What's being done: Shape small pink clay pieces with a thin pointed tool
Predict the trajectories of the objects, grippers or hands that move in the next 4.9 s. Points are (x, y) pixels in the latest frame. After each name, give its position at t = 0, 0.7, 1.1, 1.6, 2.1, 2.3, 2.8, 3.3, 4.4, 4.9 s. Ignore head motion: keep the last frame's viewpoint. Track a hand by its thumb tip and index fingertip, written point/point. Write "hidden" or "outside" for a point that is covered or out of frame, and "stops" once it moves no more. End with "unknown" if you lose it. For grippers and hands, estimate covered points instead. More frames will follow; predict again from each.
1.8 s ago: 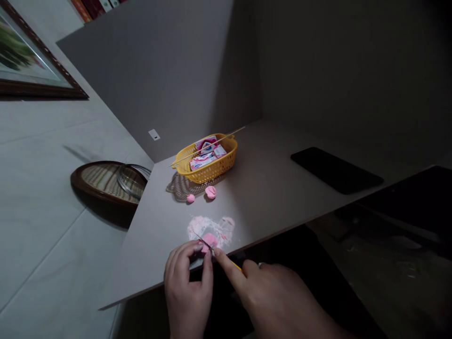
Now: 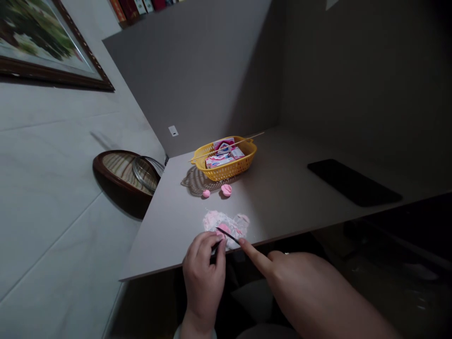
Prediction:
thin knife with yellow handle: (237, 242) (236, 239) (236, 239) (232, 236) (234, 236) (236, 237) (237, 237) hidden (230, 234) (237, 238)
right hand: (276, 276)/(239, 238) (286, 274)/(240, 238) (283, 272)/(239, 237) (275, 259)/(238, 235) (274, 258)/(237, 231) (278, 262)/(239, 234) (282, 258)/(238, 231) unknown

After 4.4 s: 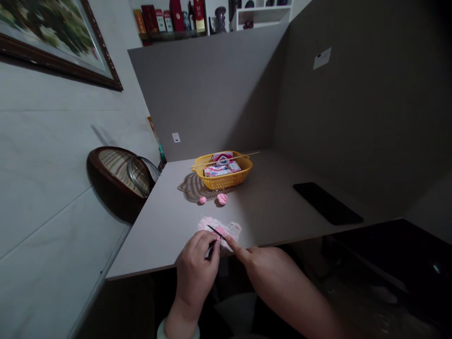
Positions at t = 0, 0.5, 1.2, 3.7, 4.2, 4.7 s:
thin knife with yellow handle: (224, 238) (228, 244) (232, 245) hidden (227, 244) (227, 243)
right hand: (257, 264)/(229, 238) (265, 276)/(232, 245) (270, 277)/(235, 245) unknown

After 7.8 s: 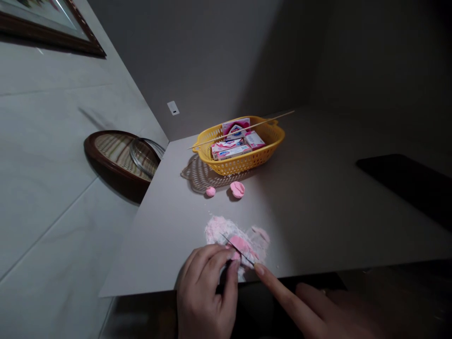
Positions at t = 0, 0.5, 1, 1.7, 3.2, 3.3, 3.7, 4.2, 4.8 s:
thin knife with yellow handle: hidden (254, 261) (276, 254) (273, 275) hidden hidden hidden (257, 278) (254, 272)
left hand: (230, 259)/(236, 256) (231, 259)/(235, 257) (236, 257)/(229, 251) (229, 257)/(220, 236) (228, 265)/(231, 261) stops

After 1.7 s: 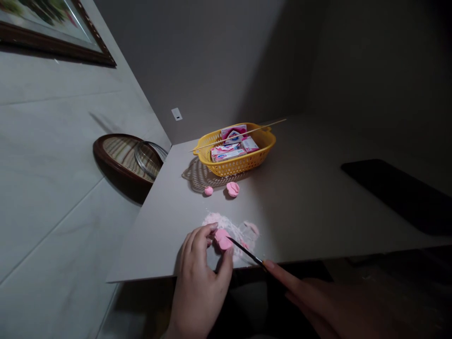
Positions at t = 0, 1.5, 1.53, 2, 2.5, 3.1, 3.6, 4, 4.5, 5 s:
thin knife with yellow handle: (261, 264) hidden hidden hidden (248, 267) (245, 261) (237, 252) (234, 248) (242, 256) (250, 266)
left hand: (222, 247)/(215, 228) (221, 253)/(224, 250) (221, 254)/(224, 250) (219, 255)/(224, 250) (220, 254)/(223, 249) (220, 252)/(224, 249) (219, 249)/(223, 248) (218, 249)/(223, 249) stops

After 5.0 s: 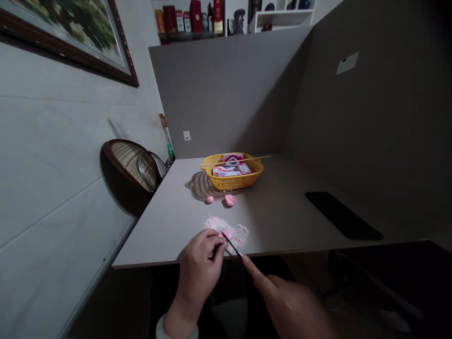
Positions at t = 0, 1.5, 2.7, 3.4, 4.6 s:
thin knife with yellow handle: (241, 256) (229, 242) (240, 254) (233, 247) (232, 245)
right hand: (276, 288)/(242, 255) (264, 275)/(234, 246) (271, 283)/(240, 255) (268, 282)/(236, 251) (271, 284)/(237, 250)

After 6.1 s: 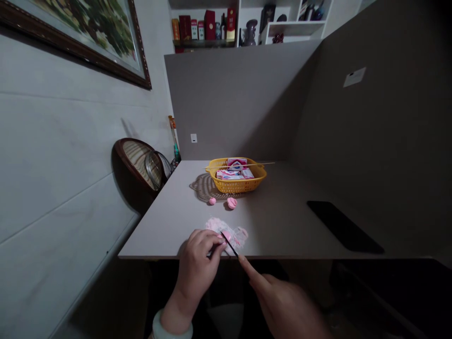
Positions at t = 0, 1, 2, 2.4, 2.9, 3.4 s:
thin knife with yellow handle: (237, 255) (237, 256) (229, 243) (234, 251) (230, 247) (227, 242)
right hand: (268, 289)/(237, 256) (263, 285)/(236, 256) (261, 280)/(233, 247) (266, 288)/(236, 254) (262, 283)/(233, 249) (259, 276)/(231, 245)

